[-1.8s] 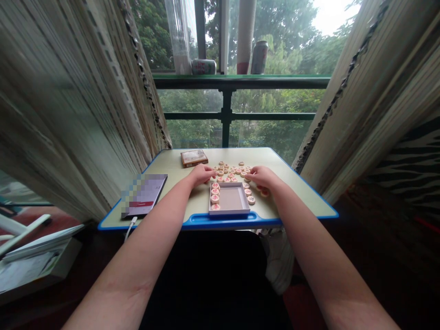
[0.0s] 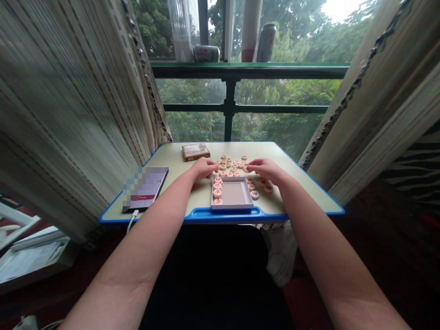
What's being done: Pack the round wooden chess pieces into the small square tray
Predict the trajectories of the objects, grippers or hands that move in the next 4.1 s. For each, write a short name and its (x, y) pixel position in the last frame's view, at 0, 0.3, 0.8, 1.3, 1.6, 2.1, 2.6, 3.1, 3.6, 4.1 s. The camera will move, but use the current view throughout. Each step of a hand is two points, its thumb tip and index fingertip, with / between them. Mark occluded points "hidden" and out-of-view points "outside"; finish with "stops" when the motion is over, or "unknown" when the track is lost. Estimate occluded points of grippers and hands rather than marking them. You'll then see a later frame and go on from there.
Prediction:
right hand: (247, 168)/(246, 168) (245, 169)/(245, 168) (245, 169)/(245, 169) (248, 171)/(247, 171) (250, 170)/(249, 170) (247, 169)/(242, 170) (261, 172)/(258, 170) (260, 183)/(257, 179) (252, 182)/(250, 183) (252, 183)/(253, 182)

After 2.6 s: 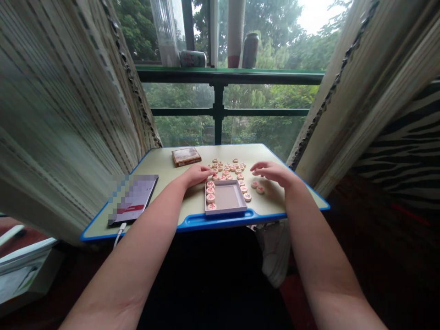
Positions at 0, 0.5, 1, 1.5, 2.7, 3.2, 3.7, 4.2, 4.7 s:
round wooden chess piece: (244, 189) (244, 189) (244, 187) (245, 188) (213, 198) (211, 205) stops
right hand: (252, 174)/(249, 172) (252, 185)/(248, 181) (244, 184)/(242, 185) (245, 186)/(246, 185) (215, 198)/(213, 194) (216, 205)/(210, 204) (213, 196)/(209, 198) (222, 164)/(220, 166) (217, 173)/(220, 178)

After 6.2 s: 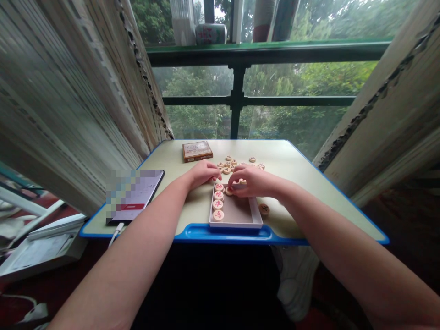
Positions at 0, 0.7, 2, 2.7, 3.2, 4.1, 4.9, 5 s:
round wooden chess piece: hidden hidden hidden (259, 181) (257, 182) (235, 175) stops
left hand: (219, 175)/(222, 179) (219, 177)/(223, 182) (220, 174)/(221, 179) (230, 176)/(232, 179) (234, 176)/(237, 180) (236, 170)/(233, 174) (230, 168)/(229, 173) (226, 165)/(227, 171)
right hand: (233, 191)/(229, 189) (234, 190)/(228, 192) (256, 171)/(251, 169) (257, 174)/(265, 179) (255, 182)/(265, 184) (235, 178)/(238, 173) (233, 178)/(234, 172) (233, 181)/(235, 175)

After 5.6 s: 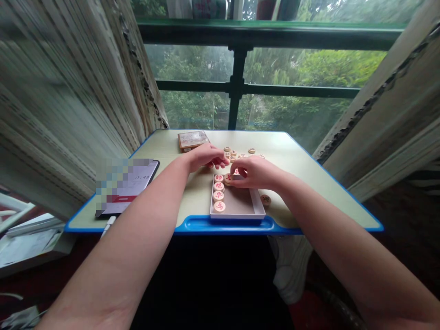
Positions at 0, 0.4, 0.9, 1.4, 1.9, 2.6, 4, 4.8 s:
round wooden chess piece: hidden hidden hidden hidden (244, 171) (246, 168) (245, 160) (240, 158)
left hand: (225, 159)/(229, 164) (225, 159)/(229, 164) (225, 160)/(227, 164) (224, 160)/(228, 164) (225, 161)/(228, 165) (226, 162)/(229, 166) (236, 168)/(233, 170) (238, 159)/(234, 163)
right hand: (230, 183)/(232, 177) (230, 182)/(234, 178) (229, 182)/(233, 180) (229, 182)/(230, 179) (239, 162)/(240, 160) (248, 167)/(247, 168) (245, 161)/(247, 160) (245, 162)/(241, 158)

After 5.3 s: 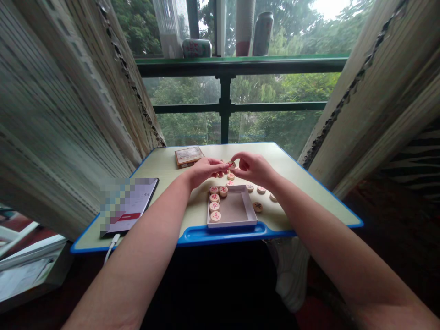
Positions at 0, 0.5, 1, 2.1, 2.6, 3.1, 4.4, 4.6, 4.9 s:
round wooden chess piece: (230, 167) (229, 168) (229, 169) (230, 201) (229, 201) (224, 201) stops
left hand: (230, 167)/(229, 170) (229, 166)/(228, 168) (227, 168)/(226, 170) (224, 165)/(223, 171) (224, 165)/(223, 171) (224, 161)/(223, 171) (223, 164)/(221, 168) stops
right hand: (232, 170)/(232, 164) (233, 173)/(228, 167) (231, 175)/(229, 167) (234, 206)/(231, 196) (232, 202)/(236, 197) (231, 199)/(235, 195) (243, 162)/(239, 163) (239, 167)/(235, 168) (233, 176)/(233, 174)

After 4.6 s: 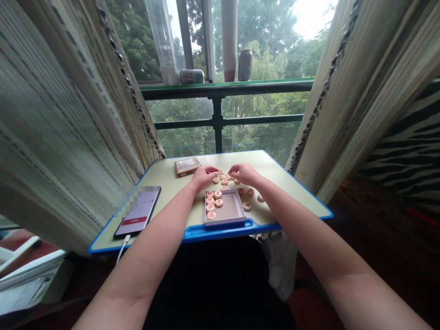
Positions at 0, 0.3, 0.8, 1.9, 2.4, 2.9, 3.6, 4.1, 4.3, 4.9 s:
round wooden chess piece: (225, 182) (225, 182) (227, 182) (226, 181) (224, 179) (221, 177) (220, 179) (218, 199) stops
right hand: (231, 173)/(228, 174) (226, 181)/(226, 179) (228, 182)/(225, 182) (232, 184)/(225, 183) (226, 182)/(223, 179) (221, 181)/(221, 176) (222, 185)/(220, 180) (221, 201)/(218, 195) stops

